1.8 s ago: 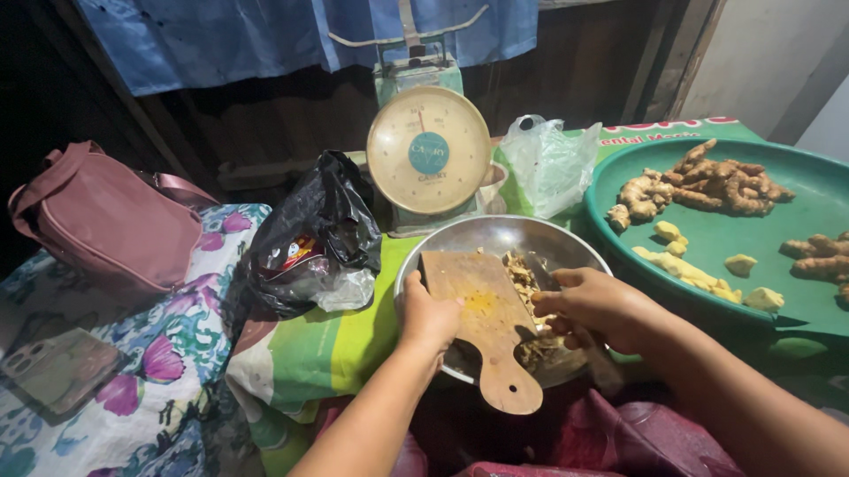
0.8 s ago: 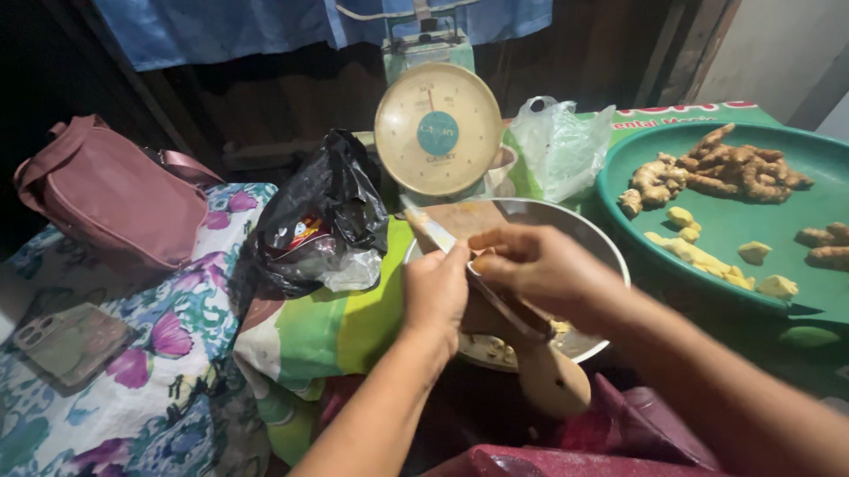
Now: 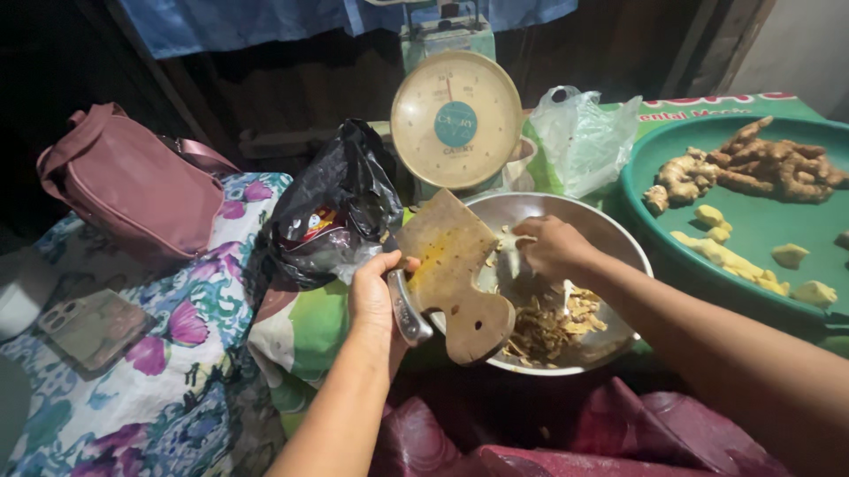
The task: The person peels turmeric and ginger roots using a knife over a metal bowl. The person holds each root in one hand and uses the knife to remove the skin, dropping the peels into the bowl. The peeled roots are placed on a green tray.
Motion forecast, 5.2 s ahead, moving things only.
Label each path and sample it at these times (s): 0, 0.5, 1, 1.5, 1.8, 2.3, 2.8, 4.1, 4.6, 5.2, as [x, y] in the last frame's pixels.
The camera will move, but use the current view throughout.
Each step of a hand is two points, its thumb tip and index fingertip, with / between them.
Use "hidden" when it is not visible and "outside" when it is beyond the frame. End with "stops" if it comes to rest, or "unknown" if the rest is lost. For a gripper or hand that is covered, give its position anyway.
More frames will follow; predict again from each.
wooden cutting board: [451, 269] [463, 274] [475, 292] [475, 310] [471, 302] [468, 297] [458, 279] stops
steel knife: [402, 294] [411, 290] [435, 275] [461, 267] [500, 259] [569, 256] [549, 251] stops
long peeled ginger piece: [719, 254] [719, 254] [719, 254] [719, 254] [719, 254] [719, 254] hidden [785, 253] [735, 248] [727, 241]
small peeled ginger chunk: [789, 256] [789, 256] [789, 256] [789, 256] [789, 256] [789, 256] [789, 256] [793, 237] [747, 216] hidden
small peeled ginger chunk: [815, 293] [815, 293] [815, 293] [815, 293] [815, 293] [815, 293] [815, 293] [766, 257] hidden hidden
pile of root peels: [550, 322] [558, 339] [566, 324] stops
left hand: [395, 252]/[410, 263] [405, 253]/[419, 266] [438, 243]/[447, 253] [469, 251]/[456, 259] [481, 243]/[461, 260] [544, 269]/[519, 238] [653, 282]/[658, 248] [682, 301]/[711, 247] [684, 309]/[706, 257] [698, 292]/[704, 256]
right hand: [516, 247]/[513, 235] [521, 334]/[510, 319] [557, 278]/[539, 267] [453, 325]/[471, 262] [515, 288]/[515, 253] [572, 310]/[585, 267] [700, 255]/[704, 240] [777, 260]/[791, 241] [747, 217]/[755, 204] [774, 230]/[795, 201]

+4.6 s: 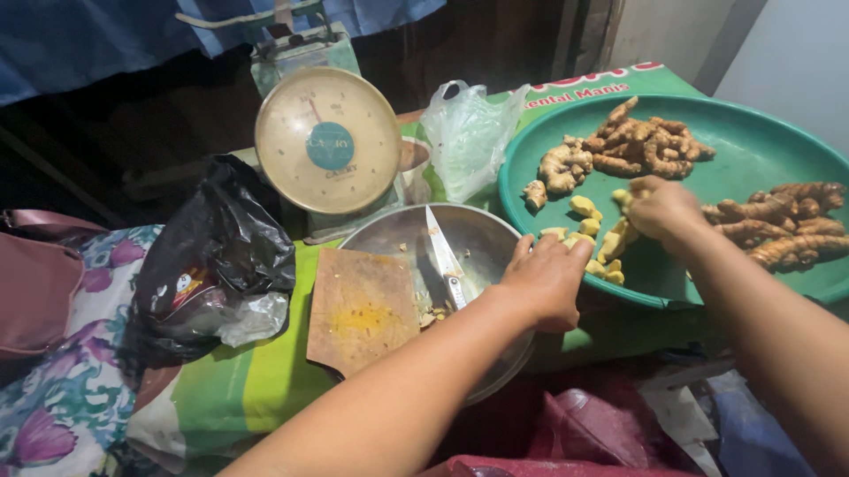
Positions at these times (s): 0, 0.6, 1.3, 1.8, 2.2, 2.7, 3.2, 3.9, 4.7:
steel knife: [448, 268] [448, 268] [448, 268] [448, 268] [448, 268] [448, 268] [455, 303] [463, 283] [419, 304]
single turmeric root: [746, 232] [746, 232] [715, 221] [720, 237] [660, 215] [383, 307] [368, 314] [374, 319] [345, 309]
knobbly turmeric cluster: [783, 204] [783, 204] [809, 198] [797, 206] [745, 286] stops
left hand: [568, 311]/[581, 255] [575, 294]/[578, 254] [604, 295]/[598, 260] [561, 302]/[552, 278] [501, 318]/[490, 289] [397, 299]/[405, 296] [370, 296]/[393, 295] [375, 320]/[370, 314] [349, 290]/[359, 293]
right hand: [622, 200]/[629, 185] [641, 214]/[656, 182] [693, 274]/[722, 213] [725, 276]/[721, 246] [693, 179]/[653, 217] [447, 289]/[457, 275] [463, 325]/[466, 272] [440, 297]/[448, 308] [395, 348]/[396, 286]

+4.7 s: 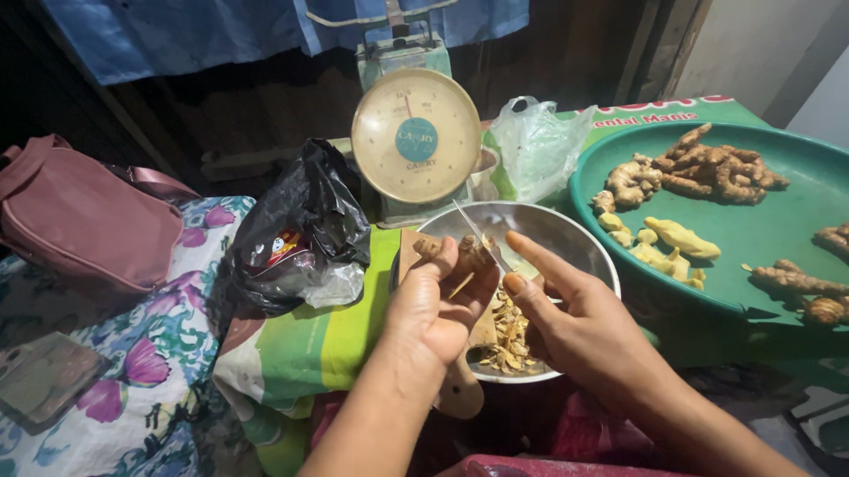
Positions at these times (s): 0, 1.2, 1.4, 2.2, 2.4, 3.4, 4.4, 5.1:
steel knife: [504, 268] [509, 254] [506, 256] [563, 294] [562, 289] [536, 251] [510, 296] [505, 280]
single turmeric root: [454, 253] [459, 255] [456, 250] [472, 252] [470, 252] [480, 270] [481, 268] [473, 263]
left hand: [448, 245]/[453, 250] [463, 244]/[448, 246] [458, 242]/[447, 237] [459, 241]/[471, 239] [461, 239]/[471, 242] [472, 258]/[478, 256] [462, 261]/[461, 252] [480, 269]/[447, 245]
right hand: [507, 283]/[501, 239] [519, 265]/[510, 270] [511, 267]/[491, 255] [553, 242]/[544, 275] [550, 239]/[528, 279] [537, 255]/[519, 265] [515, 321]/[506, 271] [508, 297]/[514, 274]

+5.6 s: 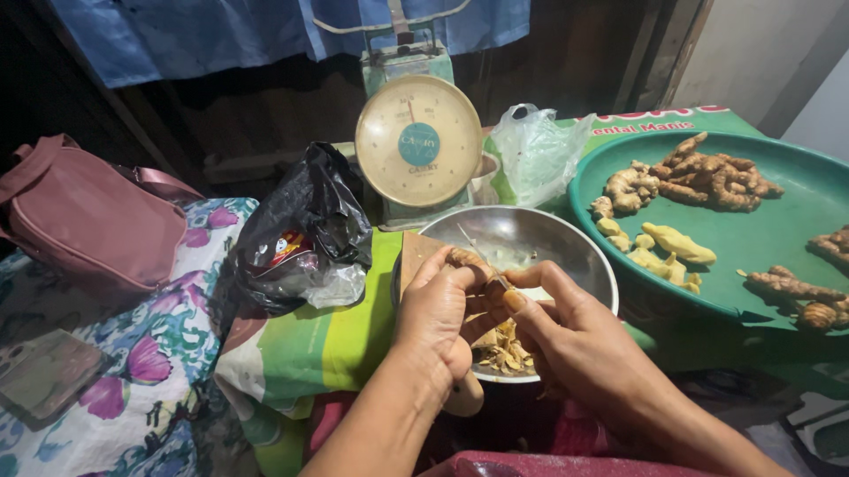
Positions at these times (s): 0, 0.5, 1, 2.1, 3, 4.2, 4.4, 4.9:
steel knife: [504, 284] [556, 309] [574, 300] [475, 294] [487, 276] [536, 280] [529, 274] [525, 266]
single turmeric root: [478, 270] [480, 268] [472, 273] [458, 266] [474, 278] [448, 276] [454, 274] [467, 282]
left hand: [483, 272]/[458, 241] [482, 262]/[471, 248] [468, 270]/[464, 257] [435, 237]/[438, 230] [460, 261]/[461, 240] [436, 247]/[447, 264] [445, 248]/[457, 267] [457, 251]/[468, 271]
right hand: [506, 297]/[501, 295] [552, 256]/[537, 284] [572, 256]/[548, 262] [502, 325]/[481, 278] [498, 296]/[493, 292] [535, 263]/[518, 248] [528, 261]/[511, 261] [507, 280]/[521, 257]

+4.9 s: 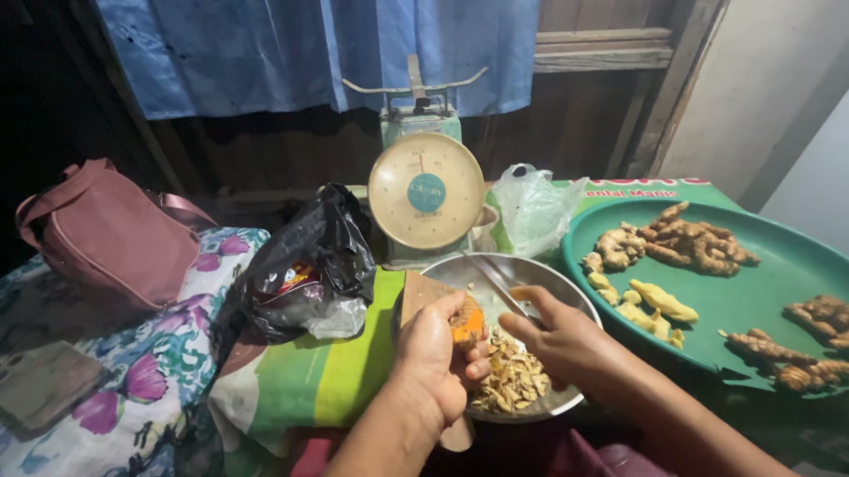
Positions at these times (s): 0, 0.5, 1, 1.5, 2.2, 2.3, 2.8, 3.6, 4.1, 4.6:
steel knife: [520, 311] [548, 305] [495, 326] [484, 324] [486, 317] [486, 312] [491, 313] [493, 307] [537, 335] [528, 330]
single turmeric root: [466, 322] [471, 314] [472, 313] [467, 314] [480, 341] [485, 345] [485, 340] [484, 336] [481, 331] [460, 338]
left hand: [458, 293]/[467, 311] [460, 292]/[471, 288] [462, 292]/[472, 286] [453, 300]/[469, 288] [476, 315]/[492, 305] [484, 320]/[490, 319] [480, 312]/[488, 314] [478, 303]/[492, 294] [481, 303]/[500, 314] [455, 307]/[467, 311]
right hand: [503, 322]/[516, 303] [546, 289]/[519, 270] [519, 356]/[499, 325] [501, 348]/[484, 313] [493, 334]/[489, 320] [492, 324]/[490, 323] [496, 325]/[482, 321] [502, 319]/[485, 308] [543, 316]/[518, 328] [519, 315]/[490, 310]

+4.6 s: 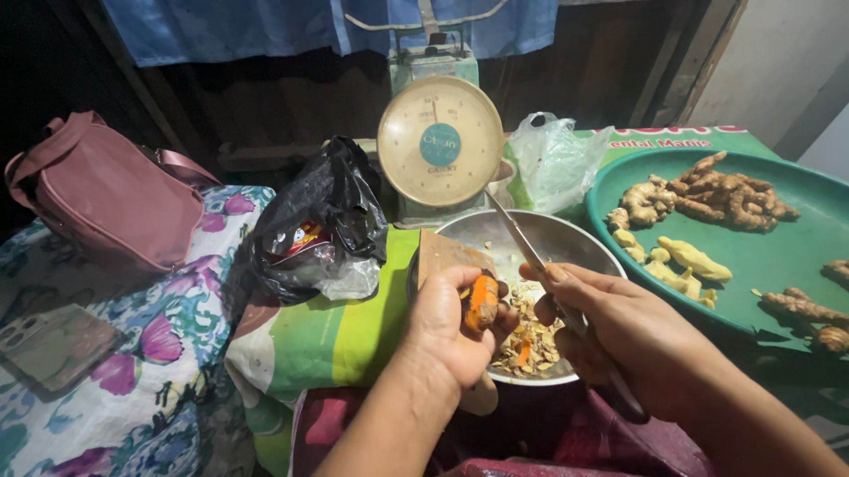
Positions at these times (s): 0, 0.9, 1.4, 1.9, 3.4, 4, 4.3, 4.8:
steel knife: [560, 294] [493, 318] [489, 309] [490, 300] [548, 314] [496, 304] [494, 304] [498, 298]
single turmeric root: [482, 301] [473, 289] [480, 290] [484, 293] [489, 292] [475, 283] [475, 280] [483, 294]
left hand: [476, 268]/[489, 272] [450, 264]/[469, 268] [462, 270]/[478, 262] [466, 280]/[480, 277] [475, 260]/[497, 270] [455, 260]/[477, 271] [456, 256]/[479, 263] [467, 264]/[485, 269]
right hand: [550, 278]/[517, 272] [514, 350]/[490, 297] [504, 343]/[503, 309] [506, 331]/[494, 302] [552, 295]/[522, 276] [522, 337]/[511, 300] [515, 334]/[491, 298] [528, 336]/[511, 298]

